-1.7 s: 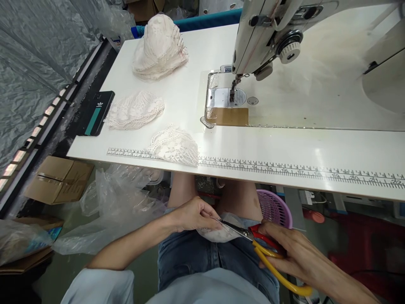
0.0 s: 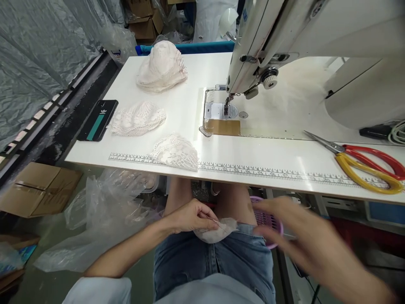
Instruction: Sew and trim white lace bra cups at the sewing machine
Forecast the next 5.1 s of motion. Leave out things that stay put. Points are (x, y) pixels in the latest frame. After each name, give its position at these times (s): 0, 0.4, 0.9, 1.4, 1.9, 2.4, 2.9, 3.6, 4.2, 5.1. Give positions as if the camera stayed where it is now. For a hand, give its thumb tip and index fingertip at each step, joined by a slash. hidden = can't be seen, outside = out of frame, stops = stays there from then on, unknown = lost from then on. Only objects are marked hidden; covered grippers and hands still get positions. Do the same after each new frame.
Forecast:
sewn lace bra cup: (216, 231) (220, 230) (219, 233) (220, 233) (209, 214) (147, 72) (166, 70) (160, 68) stops
white lace piece: (176, 152) (176, 152) (176, 152) (176, 152) (176, 152) (176, 152) (176, 152) (170, 149) (197, 158) (129, 188)
left hand: (222, 228)/(222, 226) (217, 234)/(218, 226) (220, 231)/(221, 230) (217, 231)/(219, 230) (177, 262)/(192, 232) (123, 63)/(125, 56) (149, 70)/(144, 55) (167, 125)/(169, 133) (197, 120)/(191, 129) (123, 181)/(137, 182)

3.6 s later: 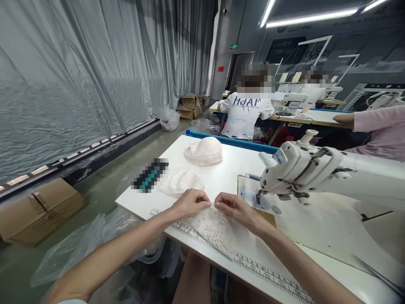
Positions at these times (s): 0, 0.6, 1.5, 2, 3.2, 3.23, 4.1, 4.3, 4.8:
white lace piece: (212, 226) (245, 252) (171, 259) (161, 255) (240, 220) (240, 221) (243, 227) (244, 226) (234, 210)
white lace piece: (182, 182) (182, 182) (180, 183) (251, 198) (300, 249) (298, 247) (300, 249) (308, 245) (327, 252)
left hand: (214, 203)/(212, 209) (257, 222)/(242, 220) (167, 248)/(170, 251) (158, 232)/(161, 223) (244, 223)/(253, 228) (245, 223)/(254, 228) (254, 244)/(275, 228) (255, 244)/(274, 229) (312, 272)/(335, 259)
right hand: (213, 201)/(217, 210) (261, 228)/(263, 238) (195, 187)/(193, 191) (279, 198)/(271, 198) (316, 251)/(297, 240) (304, 244)/(287, 234) (300, 275)/(280, 247) (309, 276)/(290, 260) (336, 207)/(336, 216)

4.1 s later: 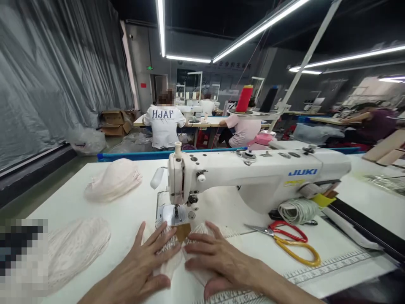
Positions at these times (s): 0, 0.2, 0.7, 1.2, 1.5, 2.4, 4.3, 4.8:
white lace piece: (168, 252) (170, 248) (159, 234) (159, 234) (159, 234) (159, 234) (167, 246) (167, 247)
white lace piece: (204, 252) (209, 241) (221, 238) (214, 245) stops
sheer mesh lining piece: hidden hidden (216, 200) (241, 207) (270, 254) outside (164, 255) (164, 255)
left hand: (170, 277)/(184, 243) (171, 276)/(184, 244) (214, 271)/(224, 243) (247, 216)/(235, 197) (281, 247)/(261, 217) outside (156, 257)/(165, 242) (155, 255)/(166, 243)
right hand: (204, 288)/(188, 264) (209, 282)/(198, 272) (222, 190)/(224, 197) (266, 199)/(256, 203) (327, 296)/(307, 297) outside unknown

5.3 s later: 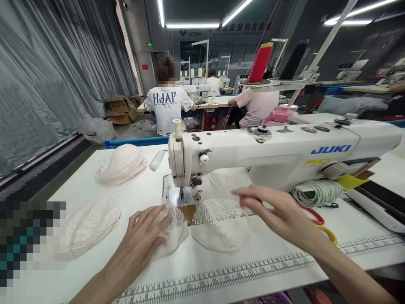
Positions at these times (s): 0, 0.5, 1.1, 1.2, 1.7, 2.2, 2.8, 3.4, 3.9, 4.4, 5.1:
white lace piece: (171, 228) (163, 228) (163, 228) (163, 228) (163, 228) (163, 228) (163, 228) (170, 227) (182, 224) (183, 226) (181, 233)
white lace piece: (221, 224) (221, 224) (221, 224) (221, 224) (221, 224) (224, 221) (224, 221) (222, 205) (239, 198) stops
sheer mesh lining piece: (169, 236) (158, 235) (158, 235) (158, 235) (158, 235) (158, 235) (158, 235) (169, 235) (183, 236) (185, 237) (183, 243)
sheer mesh lining piece: (247, 218) (244, 229) outside outside outside (233, 227) (238, 233) (234, 206) (249, 203) stops
left hand: (160, 230)/(172, 216) (237, 239)/(238, 231) outside outside outside (199, 229)/(210, 219) (208, 246)/(214, 233) (159, 247)/(167, 224) (167, 227)/(171, 220) (174, 201)/(174, 207) (185, 202)/(180, 205)
right hand: (248, 207)/(238, 202) (254, 206)/(245, 207) (236, 295)/outside outside outside (243, 201)/(237, 195) (273, 207)/(272, 206) (227, 221)/(222, 203) (182, 209)/(186, 198) (190, 208)/(195, 221) (192, 209)/(183, 203)

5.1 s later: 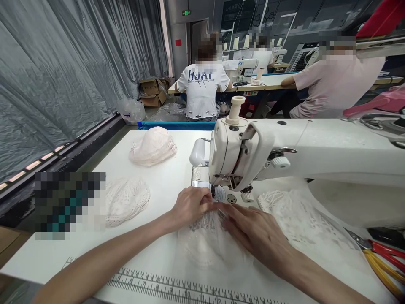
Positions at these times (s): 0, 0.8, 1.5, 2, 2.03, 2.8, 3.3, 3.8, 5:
white lace piece: (209, 235) (210, 235) (217, 233) (217, 229) (217, 229) (212, 221) (209, 202) (216, 210) (219, 214)
sheer mesh lining piece: (210, 247) (210, 246) (217, 243) (217, 239) (217, 238) (210, 233) (209, 207) (215, 218) (219, 223)
left hand: (218, 204)/(211, 205) (208, 202)/(210, 203) (214, 207)/(212, 206) (212, 206)/(212, 209) (211, 205)/(211, 207) (214, 207)/(213, 208) (219, 238)/(225, 238) (210, 221)/(210, 214) (214, 226)/(214, 230)
right hand: (228, 216)/(216, 205) (232, 215)/(220, 210) (235, 212)/(225, 209) (234, 215)/(221, 209) (232, 216)/(220, 207) (222, 248)/(219, 222) (216, 227)/(223, 228) (225, 220)/(218, 217) (229, 232)/(228, 239)

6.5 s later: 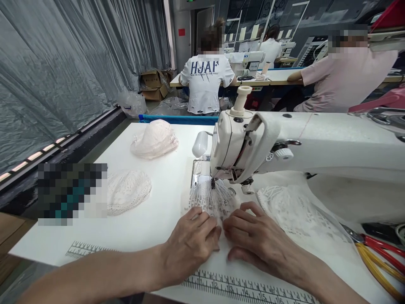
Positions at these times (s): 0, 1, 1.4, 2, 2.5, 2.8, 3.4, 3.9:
white lace piece: (214, 204) (209, 178) (207, 179) (207, 178) (201, 172) (197, 195) (186, 246) outside
sheer mesh lining piece: (215, 210) (211, 184) (208, 184) (209, 182) (201, 175) (197, 199) (186, 257) outside
left hand: (219, 233)/(219, 232) (218, 202)/(215, 194) (213, 203)/(217, 203) (215, 204)/(214, 201) (212, 197)/(209, 182) (210, 243)/(200, 224) (190, 213)/(184, 208) outside
right hand: (226, 249)/(231, 245) (220, 205)/(217, 185) (224, 218)/(221, 206) (226, 215)/(221, 203) (228, 203)/(224, 195) (230, 203)/(225, 195) (204, 218)/(205, 219) outside

